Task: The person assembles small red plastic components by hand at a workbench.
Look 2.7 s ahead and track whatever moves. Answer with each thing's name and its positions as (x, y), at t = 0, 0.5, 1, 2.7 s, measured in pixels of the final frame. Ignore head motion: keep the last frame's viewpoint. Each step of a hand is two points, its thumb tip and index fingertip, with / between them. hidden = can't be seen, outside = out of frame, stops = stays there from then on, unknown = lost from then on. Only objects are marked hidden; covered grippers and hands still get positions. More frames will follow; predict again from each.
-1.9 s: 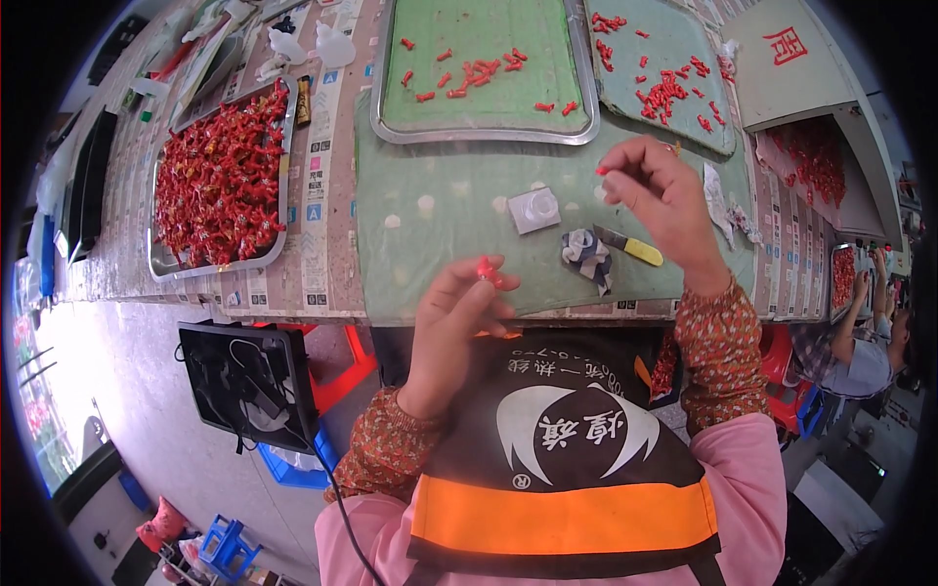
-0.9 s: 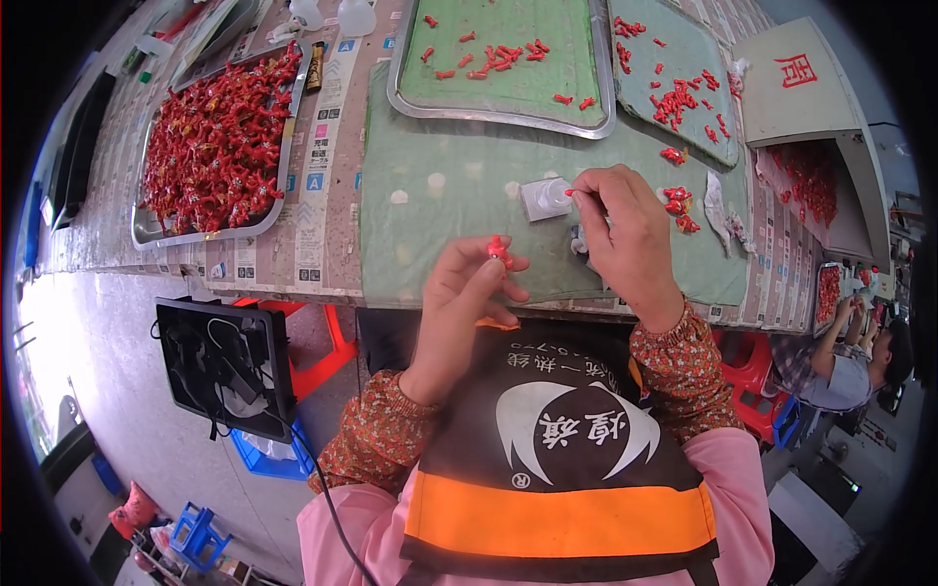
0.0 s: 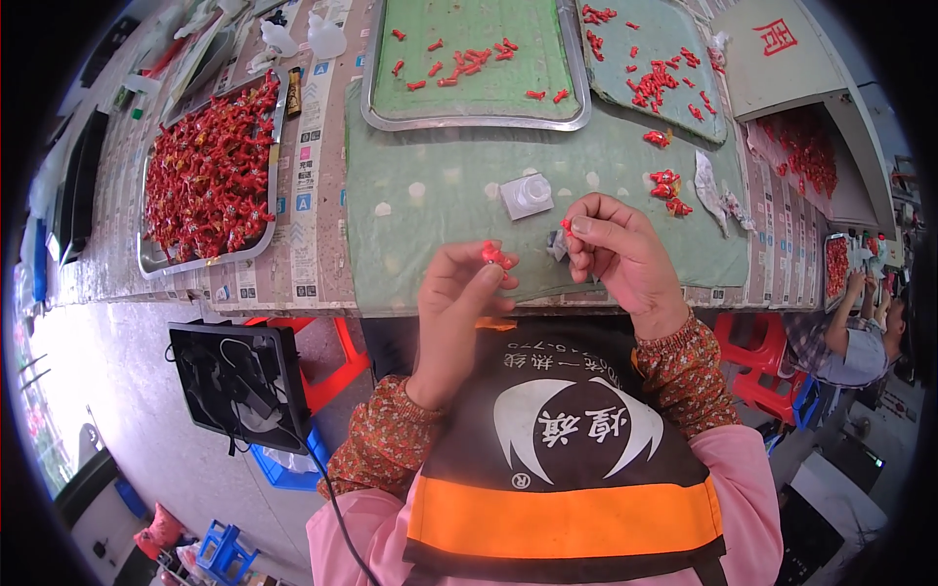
red plastic figurine body: (495, 256) (507, 266) (505, 277) (515, 303)
small red plastic leg: (567, 224) (535, 267) (524, 273) (521, 291)
left hand: (492, 266)/(491, 248) (507, 277)/(499, 257) (510, 291)/(495, 267) (502, 299)/(511, 290)
right hand: (583, 218)/(575, 224) (552, 263)/(550, 263) (537, 280)/(540, 277) (525, 295)/(538, 290)

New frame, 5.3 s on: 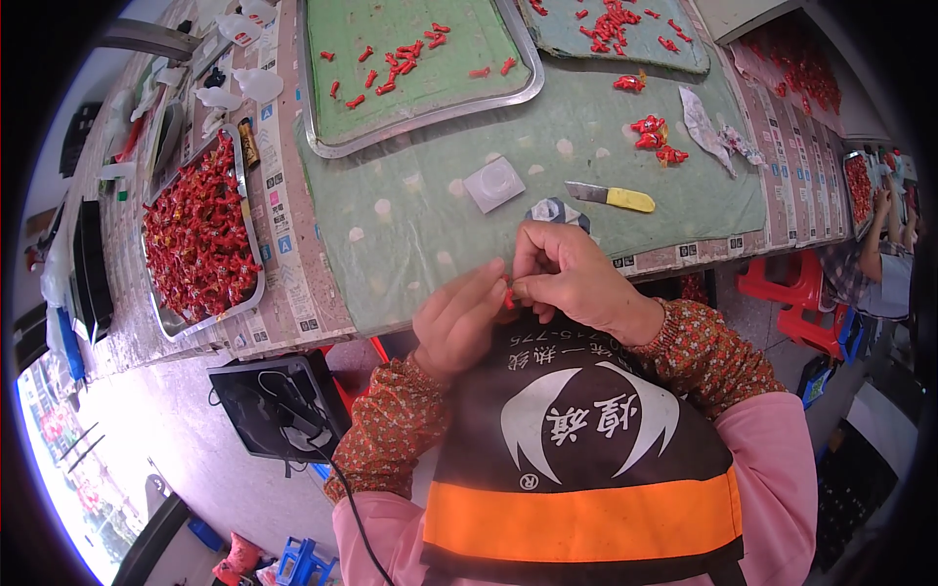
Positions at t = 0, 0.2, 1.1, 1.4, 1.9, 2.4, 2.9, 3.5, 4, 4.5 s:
red plastic figurine body: (509, 297) (508, 298) (500, 274) (500, 271) (501, 271) (468, 248) (459, 256) (457, 256) (463, 254) (481, 257)
small red plastic leg: (510, 289) (511, 286) (517, 270) (513, 266) (510, 265) (483, 249) (464, 241) (464, 244) (470, 240) (493, 249)
small red plastic leg: hidden hidden hidden hidden hidden hidden hidden (442, 40) (437, 36) (473, 217)
left hand: (493, 293)/(499, 284) (493, 293)/(499, 285) (499, 290)/(486, 274) (496, 281)/(493, 275) (487, 271)/(493, 275) (448, 253)/(456, 239) (434, 251)/(440, 232) (432, 251)/(441, 235) (439, 253)/(444, 235) (474, 260)/(478, 243)

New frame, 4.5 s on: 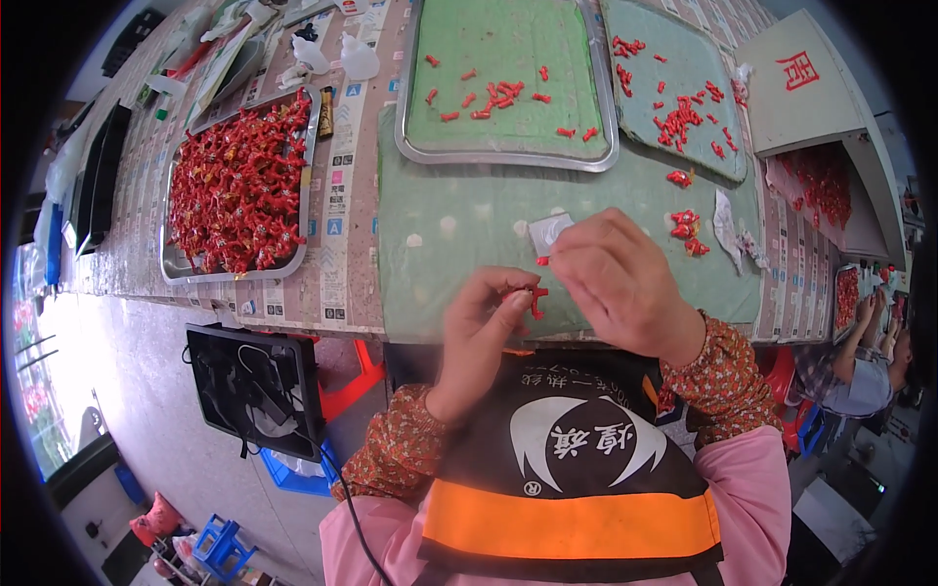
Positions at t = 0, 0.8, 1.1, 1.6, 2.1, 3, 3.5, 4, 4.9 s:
red plastic figurine body: (529, 296) hidden hidden (530, 305) (525, 297) (527, 298) (527, 299) (529, 315) (532, 322)
small red plastic leg: (544, 261) (540, 305) (549, 313) (596, 251) (582, 233) (587, 234) (580, 269) (557, 314) (551, 325)
left hand: (524, 297)/(529, 282) (532, 326)/(539, 311) (536, 326)/(542, 311) (526, 311)/(522, 291) (524, 305)/(521, 281) (522, 304)/(526, 281) (518, 302)/(522, 284) (522, 315)/(536, 294) (527, 319)/(536, 308)
right hand: (574, 268)/(568, 258) (554, 317)/(552, 309) (556, 321)/(558, 316) (603, 259)/(606, 248) (596, 241)/(601, 234) (600, 239)/(605, 231) (595, 269)/(593, 262) (575, 317)/(578, 306) (569, 329)/(571, 319)

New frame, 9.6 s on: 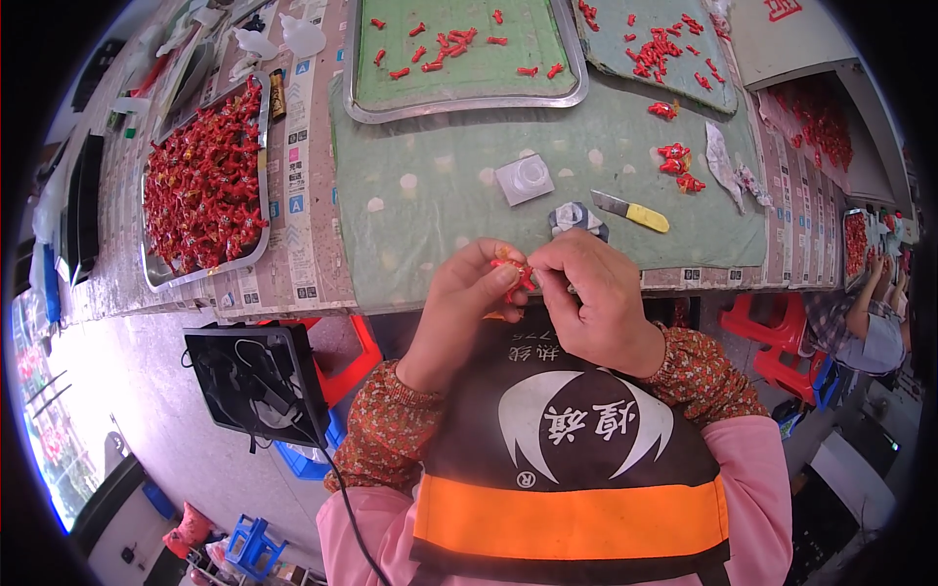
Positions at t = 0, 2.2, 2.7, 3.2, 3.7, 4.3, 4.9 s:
left hand: (511, 268)/(518, 261) (510, 265)/(516, 260) (510, 264)/(517, 260) (510, 264)/(516, 260) (512, 267)/(514, 257) (518, 289)/(514, 283) (506, 298)/(513, 302)

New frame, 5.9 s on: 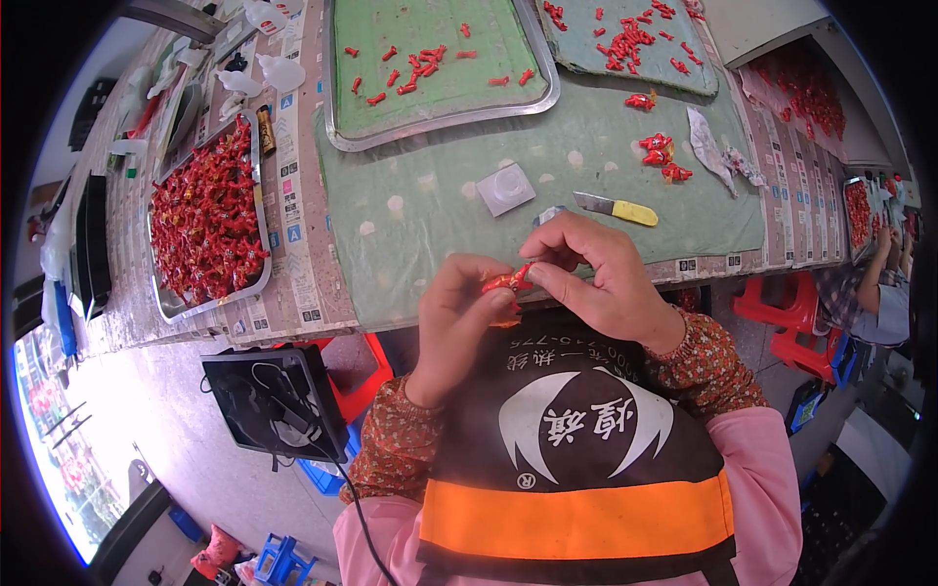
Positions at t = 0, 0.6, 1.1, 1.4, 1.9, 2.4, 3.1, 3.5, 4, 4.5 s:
red plastic figurine body: (506, 281) (511, 287) (509, 285) (489, 258) (420, 242) (411, 238) (455, 256) (482, 263) (484, 267) (485, 270)
small red plastic leg: (525, 270) (517, 271) (513, 270) (480, 237) hidden hidden hidden hidden hidden hidden
left hand: (505, 291)/(500, 274) (494, 278)/(508, 272) (494, 277)/(506, 273) (475, 269)/(481, 258) (429, 257)/(419, 245) (426, 250)/(402, 241) (464, 270)/(446, 255) (483, 279)/(479, 264) (480, 278)/(491, 268) (485, 279)/(491, 270)
right hand: (540, 274)/(535, 258) (534, 268)/(537, 264) (534, 267)/(535, 263) (540, 257)/(525, 238) (540, 262)/(525, 250) (543, 264)/(533, 254) (523, 272)/(512, 250) (517, 274)/(517, 260) (518, 276)/(520, 265) (516, 279)/(524, 272)

